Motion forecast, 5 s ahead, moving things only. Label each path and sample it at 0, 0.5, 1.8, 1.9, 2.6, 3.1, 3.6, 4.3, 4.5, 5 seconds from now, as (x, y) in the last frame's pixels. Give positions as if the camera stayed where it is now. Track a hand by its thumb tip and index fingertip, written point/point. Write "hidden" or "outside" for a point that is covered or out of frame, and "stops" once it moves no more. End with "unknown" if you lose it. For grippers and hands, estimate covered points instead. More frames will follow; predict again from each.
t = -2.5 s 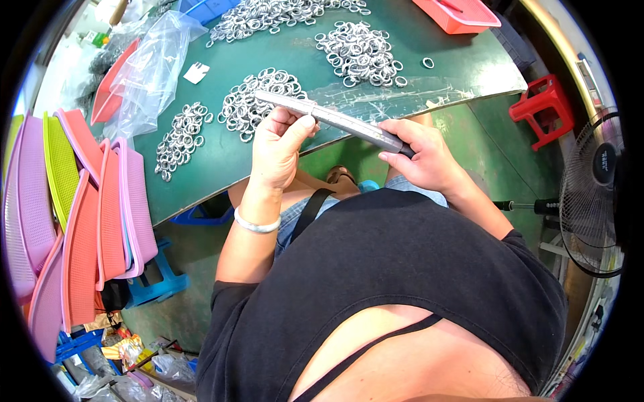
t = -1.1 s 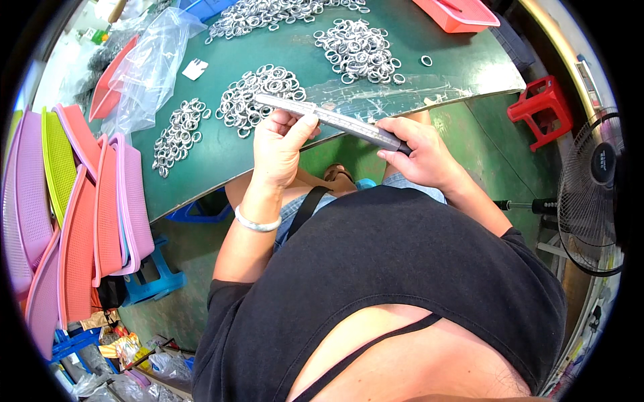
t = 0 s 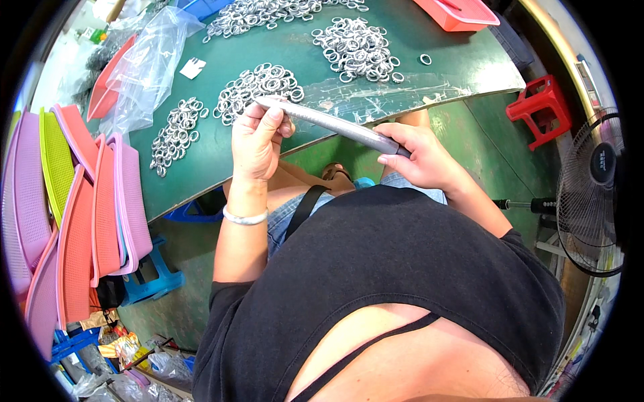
tapered metal ring sizing stick: (334, 123) (332, 122) (332, 116) (331, 121) (398, 87) (398, 85) (387, 94) (387, 100) (383, 97) (381, 96)
silver ring: (279, 104) (306, 113) (309, 108) (308, 113) hidden hidden hidden hidden hidden hidden
silver ring: hidden hidden hidden hidden hidden (344, 57) (335, 45) (358, 69) (366, 79) (364, 80)
left hand: (279, 110)/(282, 101) (313, 118)/(306, 110) (314, 116)/(313, 100) (311, 119)/(312, 104) (314, 80)/(312, 64) (348, 58)/(345, 53) (330, 37)/(340, 36) (359, 79)/(364, 64) (367, 89)/(371, 70) (365, 87)/(365, 71)
right hand: (381, 161)/(373, 137) (382, 155)/(377, 129) (379, 153)/(374, 126) (378, 153)/(372, 126) (421, 140)/(420, 116) (421, 136)/(419, 112) (418, 142)/(414, 121) (421, 144)/(418, 121) (418, 140)/(417, 116) (418, 136)/(419, 112)

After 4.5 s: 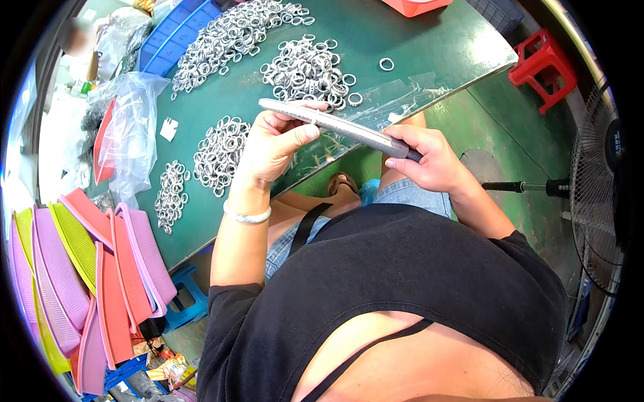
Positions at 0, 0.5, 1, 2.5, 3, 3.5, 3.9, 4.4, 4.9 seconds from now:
tapered metal ring sizing stick: (343, 127) (341, 126) (337, 129) (356, 101) (356, 108) (346, 123) (347, 122) (345, 125) (339, 128)
silver ring: hidden hidden hidden hidden (284, 87) (276, 97) (284, 98) (310, 113) (317, 121)
left hand: (316, 131)/(319, 103) (315, 128)/(315, 106) (311, 133)/(310, 110) (310, 112)/(304, 95) (290, 94)/(283, 82) (281, 103)/(271, 93) (283, 99)/(277, 89) (310, 116)/(309, 99) (321, 128)/(322, 110)
right hand: (392, 164)/(385, 138) (391, 160)/(387, 134) (390, 159)/(383, 134) (397, 150)/(393, 121) (398, 154)/(391, 125) (393, 163)/(386, 140) (393, 159)/(388, 134) stops

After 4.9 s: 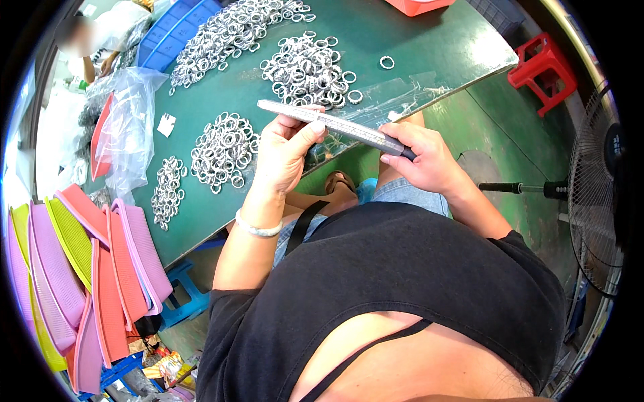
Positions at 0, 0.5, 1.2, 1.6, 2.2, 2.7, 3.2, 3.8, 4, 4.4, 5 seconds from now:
tapered metal ring sizing stick: (338, 126) (350, 117) (359, 108) (351, 115) (347, 119) (339, 119) (341, 119) (347, 121) (351, 110) (356, 110) (354, 104)
silver ring: (317, 118) (244, 110) hidden hidden hidden hidden hidden hidden hidden hidden hidden
silver ring: hidden hidden (283, 93) (272, 89) (282, 96) (312, 110) (233, 122) (170, 139) hidden hidden hidden
left hand: (320, 125)/(321, 107) (251, 116)/(242, 105) (281, 97)/(283, 92) (262, 91)/(272, 90) (277, 96)/(291, 89) (308, 114)/(313, 100) (305, 117)/(309, 104) (175, 144)/(173, 142) (173, 167)/(163, 163) (178, 167)/(178, 155) (214, 141)/(204, 128)
right hand: (388, 158)/(385, 133) (395, 155)/(391, 128) (400, 152)/(398, 123) (397, 156)/(392, 129) (394, 159)/(388, 134) (387, 157)/(383, 130) (388, 157)/(384, 130) (392, 160)/(386, 134) (395, 152)/(389, 127) (398, 152)/(393, 126) (397, 149)/(393, 123)

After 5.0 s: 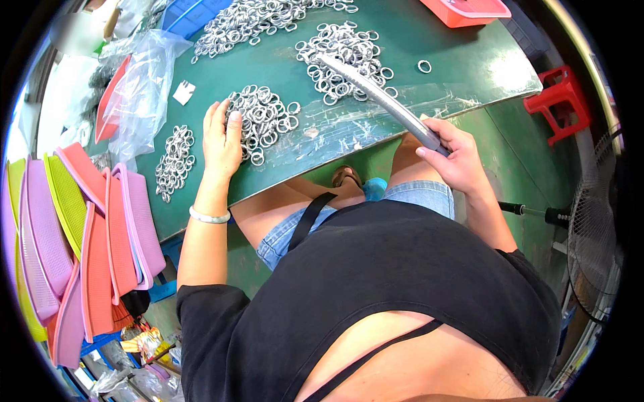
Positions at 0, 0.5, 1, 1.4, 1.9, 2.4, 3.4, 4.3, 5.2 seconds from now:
tapered metal ring sizing stick: (386, 100) (392, 96) (389, 99) (391, 103) (381, 118) (381, 116) (369, 118) (363, 125) (356, 129)
silver ring: hidden hidden (330, 85) (319, 75) (316, 82) (325, 80) (348, 106) (327, 106) (331, 118)
left hand: (236, 114)/(225, 100) (309, 109)/(308, 98) (325, 85)/(328, 88) (306, 70)/(319, 74) (308, 72)/(317, 73) (321, 86)/(324, 76) (343, 114)/(348, 95) (325, 112)/(328, 94) (329, 130)/(329, 112)
right hand: (421, 151)/(422, 125) (421, 149)/(423, 122) (421, 152)/(421, 123) (421, 156)/(422, 127) (419, 164)/(416, 139) (417, 164)/(413, 140) (413, 162)/(410, 137) (410, 173)/(403, 147) (402, 170)/(400, 142)

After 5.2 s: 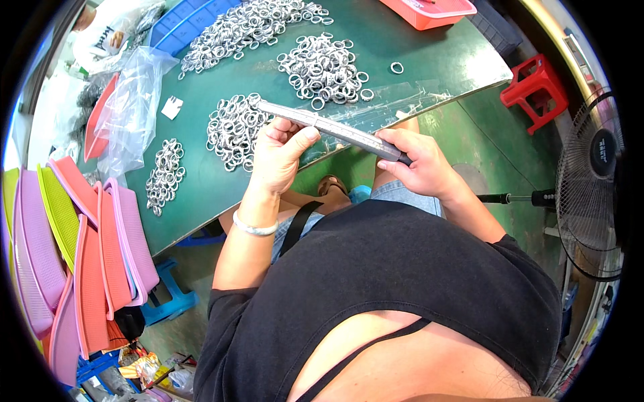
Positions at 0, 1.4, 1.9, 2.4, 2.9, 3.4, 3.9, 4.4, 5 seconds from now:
tapered metal ring sizing stick: (337, 130) (331, 131) (330, 131) (326, 129) (320, 135) (320, 141) (314, 145) (314, 154) (310, 154)
silver ring: (313, 121) (306, 124) (309, 124) (301, 122) (296, 130) (297, 140) (291, 144) (263, 144) (285, 153)
left hand: (311, 132)/(310, 116) (302, 131)/(305, 114) (304, 133)/(309, 119) (300, 132)/(303, 113) (299, 140)/(298, 123) (300, 152)/(297, 131) (299, 152)/(293, 135) (265, 149)/(271, 137) (285, 165)/(284, 139)
right hand: (384, 164)/(379, 138) (379, 164)/(375, 139) (378, 166)/(373, 141) (374, 165)/(367, 137) (370, 168)/(364, 141) (366, 172)/(358, 145) (363, 174)/(357, 152) (362, 186)/(357, 164) (365, 184)/(352, 160)

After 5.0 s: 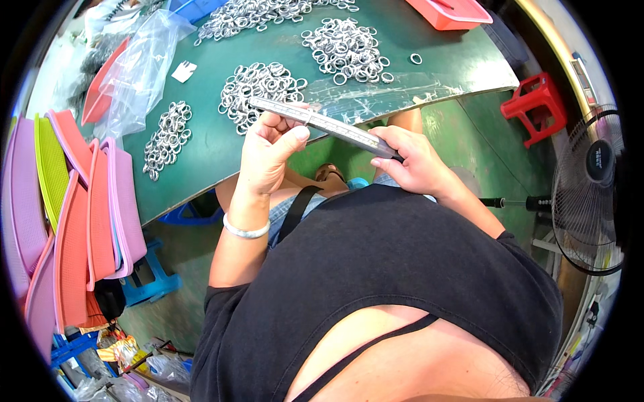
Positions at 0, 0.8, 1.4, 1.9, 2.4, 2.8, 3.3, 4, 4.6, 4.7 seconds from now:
tapered metal ring sizing stick: (328, 125) (333, 127) (339, 127) (329, 126) (310, 122) (303, 126) (299, 134) (303, 133) (317, 137) (316, 138)
silver ring: (307, 118) (323, 124) (329, 122) (313, 120) (290, 112) (285, 118) (280, 128) (288, 133) (187, 143) (188, 143)
left hand: (307, 128)/(306, 105) (326, 135)/(320, 114) (334, 131)/(327, 118) (314, 124)/(313, 112) (277, 120)/(288, 101) (280, 127)/(286, 109) (276, 137)/(279, 123) (290, 143)/(289, 124) (179, 146)/(194, 128) (180, 144)/(194, 128)
right hand: (379, 161)/(370, 135) (373, 165)/(364, 141) (373, 164)/(364, 141) (370, 160)/(363, 138) (349, 170)/(341, 157) (349, 168)/(339, 149) (354, 170)/(347, 146) (354, 168)/(350, 143) (360, 174)/(355, 148) (361, 175)/(354, 149)

